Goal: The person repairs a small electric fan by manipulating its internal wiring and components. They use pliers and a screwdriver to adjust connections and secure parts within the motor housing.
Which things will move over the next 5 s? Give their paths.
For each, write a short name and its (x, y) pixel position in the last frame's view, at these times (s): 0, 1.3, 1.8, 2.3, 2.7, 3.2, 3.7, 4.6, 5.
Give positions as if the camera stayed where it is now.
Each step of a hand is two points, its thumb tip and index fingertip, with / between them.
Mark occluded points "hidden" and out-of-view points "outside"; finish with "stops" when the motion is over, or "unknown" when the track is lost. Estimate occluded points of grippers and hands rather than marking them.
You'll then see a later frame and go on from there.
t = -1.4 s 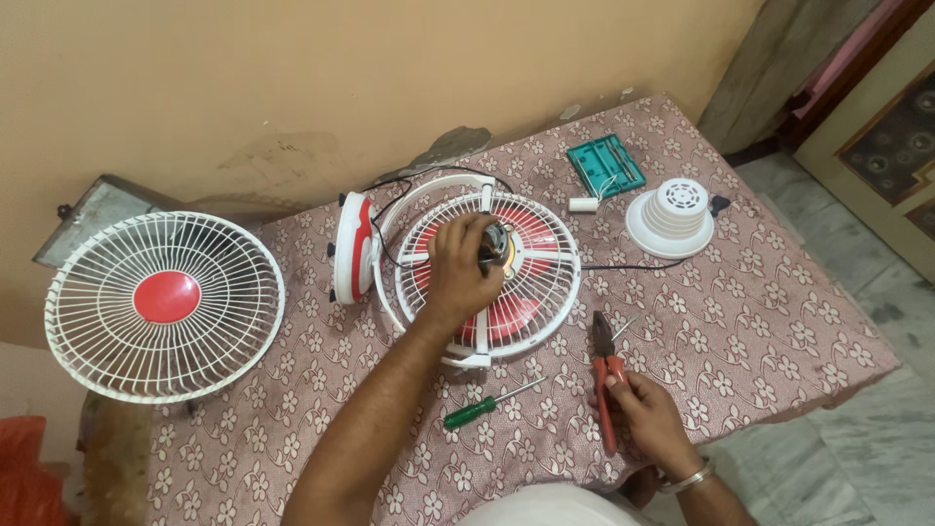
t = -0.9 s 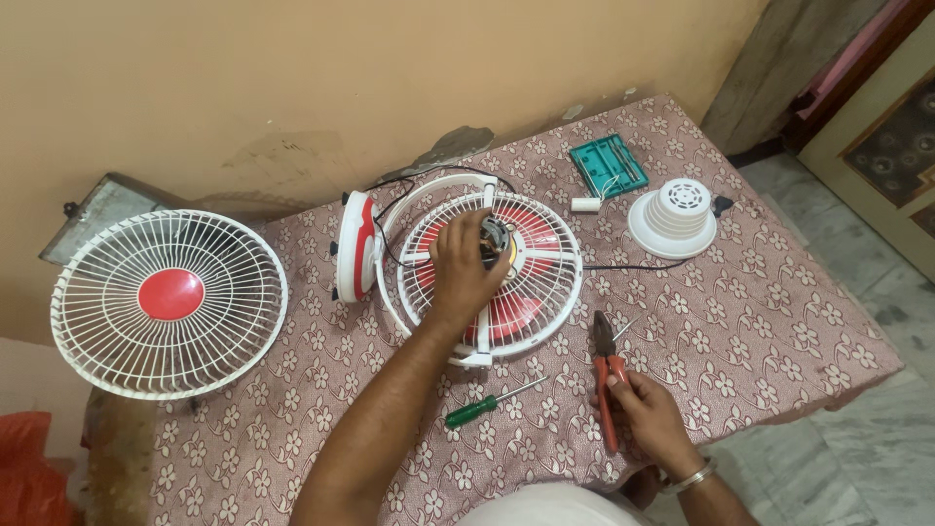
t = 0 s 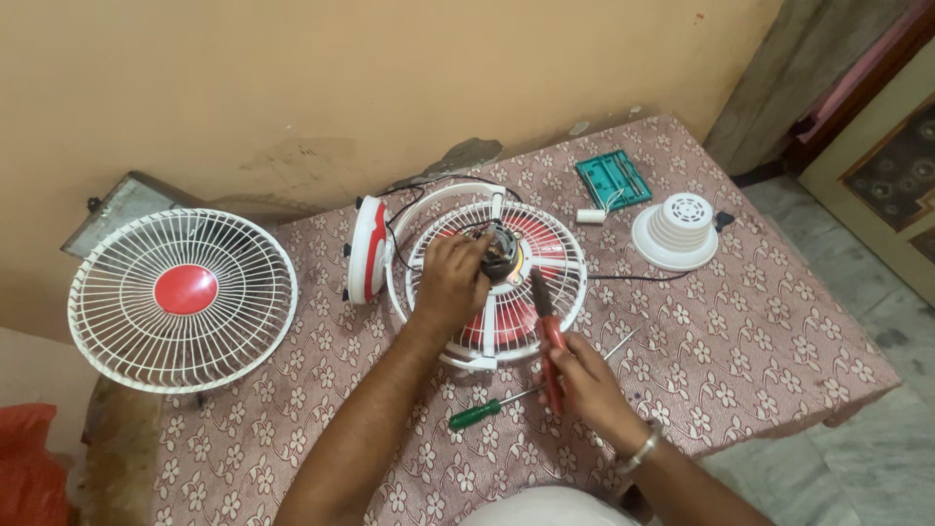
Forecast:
red-handled pliers: (549, 330) (508, 302) stops
left hand: (482, 274)/(489, 234) (476, 255)/(478, 240) (481, 260)/(483, 249) (483, 260)/(484, 247) (466, 260)/(466, 240) (476, 257)/(477, 250) (478, 260)/(476, 251) (485, 251)/(476, 248) (477, 258)/(473, 249)
right hand: (554, 349)/(540, 353) (509, 319)/(505, 323) (517, 310)/(519, 333) (504, 312)/(521, 326) (515, 304)/(516, 323) (508, 318)/(520, 328) (508, 334)/(523, 296) (523, 336)/(530, 305) (521, 326)/(528, 302)

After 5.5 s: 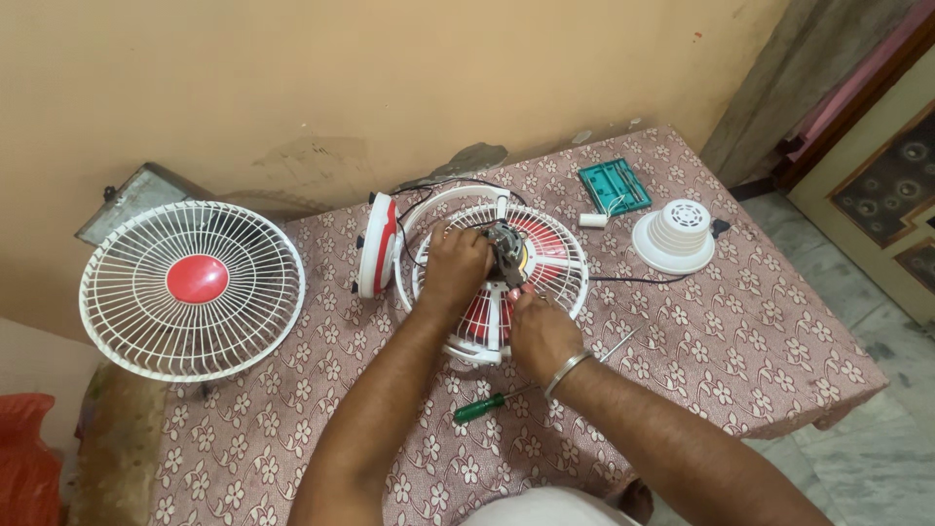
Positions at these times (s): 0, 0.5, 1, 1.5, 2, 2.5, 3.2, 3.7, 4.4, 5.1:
red-handled pliers: (516, 289) (515, 290) (515, 290) (515, 288) (512, 289) (549, 336) (534, 304) (524, 298) (558, 330) (568, 340)
left hand: (489, 247)/(482, 246) (489, 252)/(475, 245) (488, 250)/(481, 234) (488, 248)/(500, 234) (476, 247)/(488, 213) (468, 314)/(454, 282) (466, 333)/(452, 303) (469, 334)/(453, 303) (510, 305)/(483, 282) (491, 267)/(472, 216)
right hand: (524, 320)/(512, 280) (524, 316)/(531, 295) (522, 320)/(532, 294) (526, 314)/(535, 288) (515, 313)/(526, 312) (551, 370)/(540, 361) (528, 332)/(526, 328) (520, 326)/(517, 312) (550, 358)/(548, 353) (558, 366)/(555, 361)

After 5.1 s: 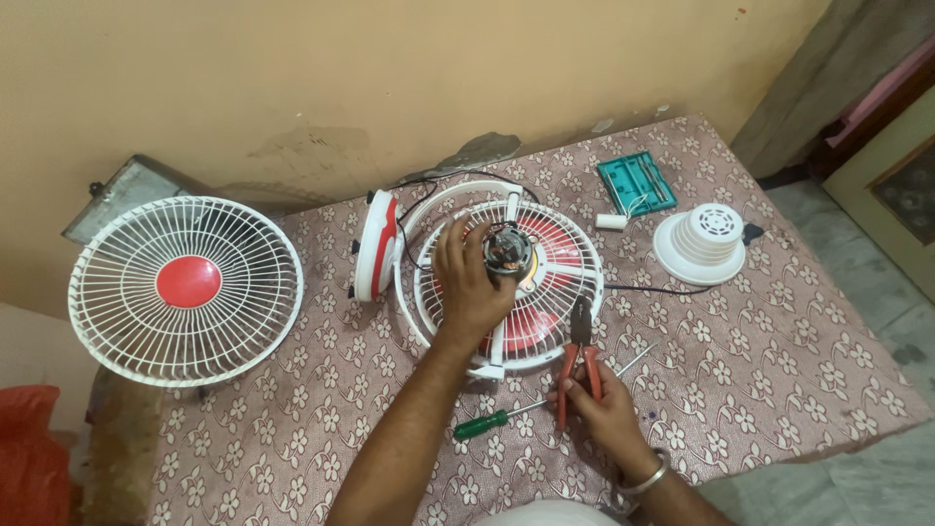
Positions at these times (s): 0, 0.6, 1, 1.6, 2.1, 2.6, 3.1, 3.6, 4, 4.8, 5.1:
red-handled pliers: (580, 355) (578, 356) (576, 356) (575, 356) (565, 345) (549, 330) (542, 318) (554, 311) (574, 318) (571, 321) (568, 309)
left hand: (501, 274)/(482, 220) (534, 276)/(497, 226) (524, 277)/(490, 228) (504, 273)/(494, 229) (548, 385)/(558, 364) (518, 369)/(519, 323) (545, 365)/(529, 328) (541, 333)/(531, 308) (527, 267)/(513, 266) (527, 267)/(519, 255) (566, 332)/(567, 336)
right hand: (568, 382)/(565, 376) (567, 383)/(565, 374) (566, 387)/(565, 376) (567, 386)/(564, 377) (562, 376)/(559, 362) (553, 352)/(546, 345) (557, 327)/(544, 325) (576, 313)/(556, 314) (592, 326)/(575, 313) (590, 328)/(571, 321) (587, 311)/(568, 309)

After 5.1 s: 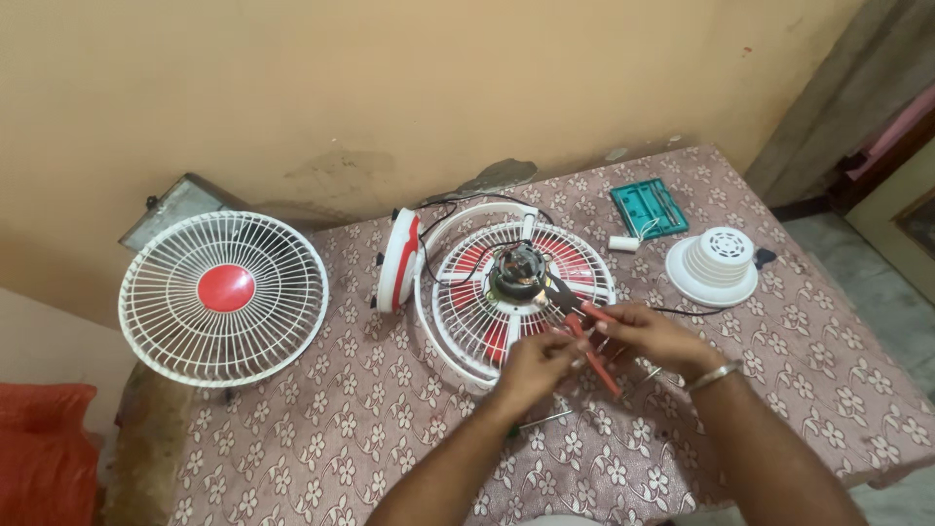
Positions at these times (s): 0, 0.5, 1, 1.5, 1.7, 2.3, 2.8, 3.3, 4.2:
red-handled pliers: (580, 323) (580, 314) (567, 325) (505, 324) (488, 321) (595, 311) (595, 325) (578, 314) (526, 328)
left hand: (577, 345)/(579, 349) (592, 336)/(596, 338) (548, 346)/(535, 332) (445, 340)/(408, 317) (443, 347)/(417, 315) (444, 342)/(415, 315) (443, 344)/(413, 315) (442, 347)/(414, 320) (444, 343)/(420, 319)
right hand: (598, 325)/(580, 324) (601, 307)/(576, 305) (583, 317)/(558, 331) (522, 329)/(499, 317) (494, 324)/(486, 306) (598, 324)/(586, 316) (598, 335)/(592, 335) (582, 319)/(577, 326) (516, 317)/(513, 331)

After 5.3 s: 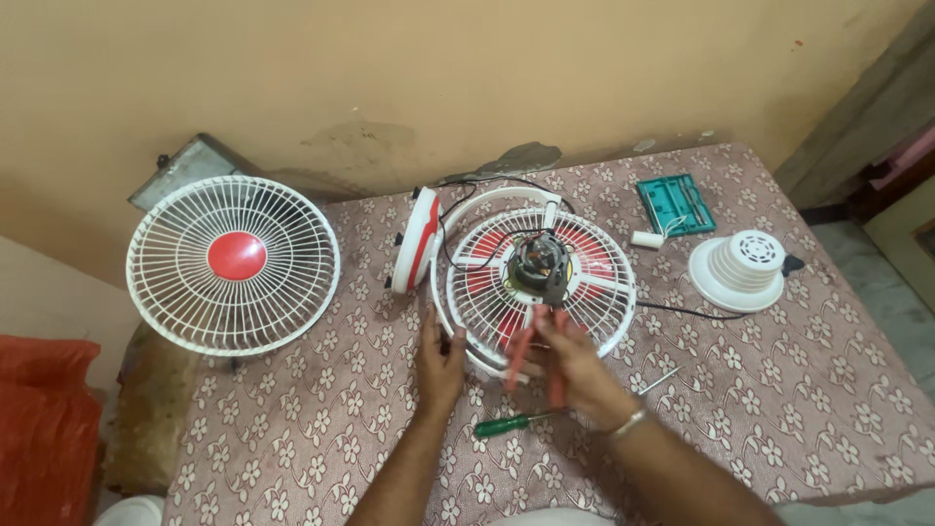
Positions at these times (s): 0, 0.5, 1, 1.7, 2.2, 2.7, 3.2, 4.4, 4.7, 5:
red-handled pliers: (545, 324) (616, 309) (601, 310) (574, 324) (483, 384) (579, 377) (627, 396) (598, 375) (588, 292) (581, 234)
left hand: (459, 332)/(433, 305) (459, 332)/(431, 304) (460, 334)/(431, 307) (463, 333)/(436, 307) (466, 326)/(443, 300) (464, 322)/(437, 298) (458, 316)/(439, 292) (593, 398)/(597, 385) (575, 303)/(580, 312) (556, 237)/(571, 233)
right hand: (536, 316)/(532, 328) (626, 326)/(605, 319) (608, 327)/(595, 321) (566, 332)/(567, 340) (474, 391)/(469, 384) (569, 373)/(562, 371) (616, 395)/(610, 398) (637, 353)/(592, 368) (600, 284)/(599, 271) (590, 230)/(589, 226)

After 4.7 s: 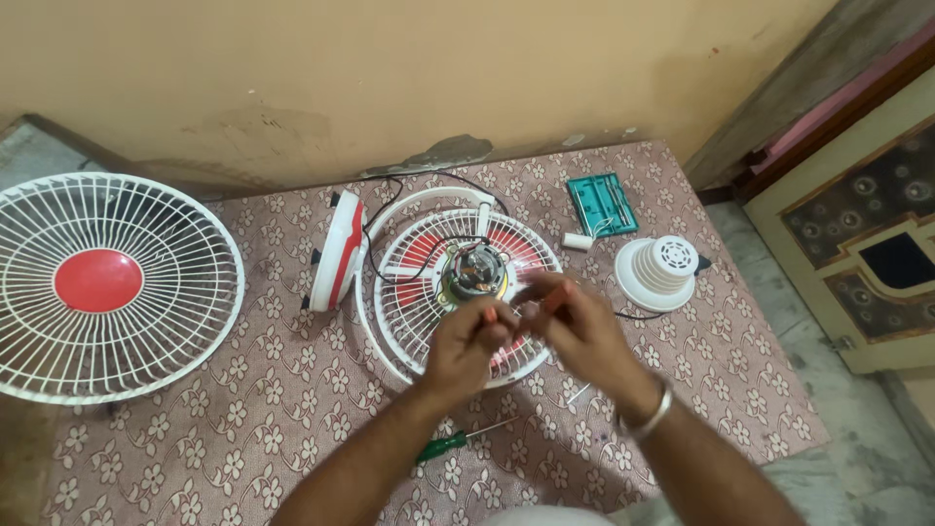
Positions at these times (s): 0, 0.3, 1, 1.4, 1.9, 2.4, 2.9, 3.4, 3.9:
red-handled pliers: (519, 310) (512, 249) (505, 236) (511, 227) (506, 231) (511, 239) (503, 236) (508, 245) hidden
left hand: (505, 322)/(510, 330) (485, 255)/(500, 247) (523, 240)/(480, 166) (529, 251)/(543, 190) (510, 241)/(538, 221) (536, 260)/(548, 217) (539, 276)/(514, 191) (506, 275)/(515, 261) (543, 265)/(526, 217)
right hand: (531, 304)/(529, 288) (521, 245)/(519, 240) (526, 261)/(506, 247) (515, 273)/(537, 218) (511, 265)/(519, 183) (490, 253)/(485, 239) (510, 197)/(491, 189) (483, 255)/(495, 213) (518, 234)/(526, 209)

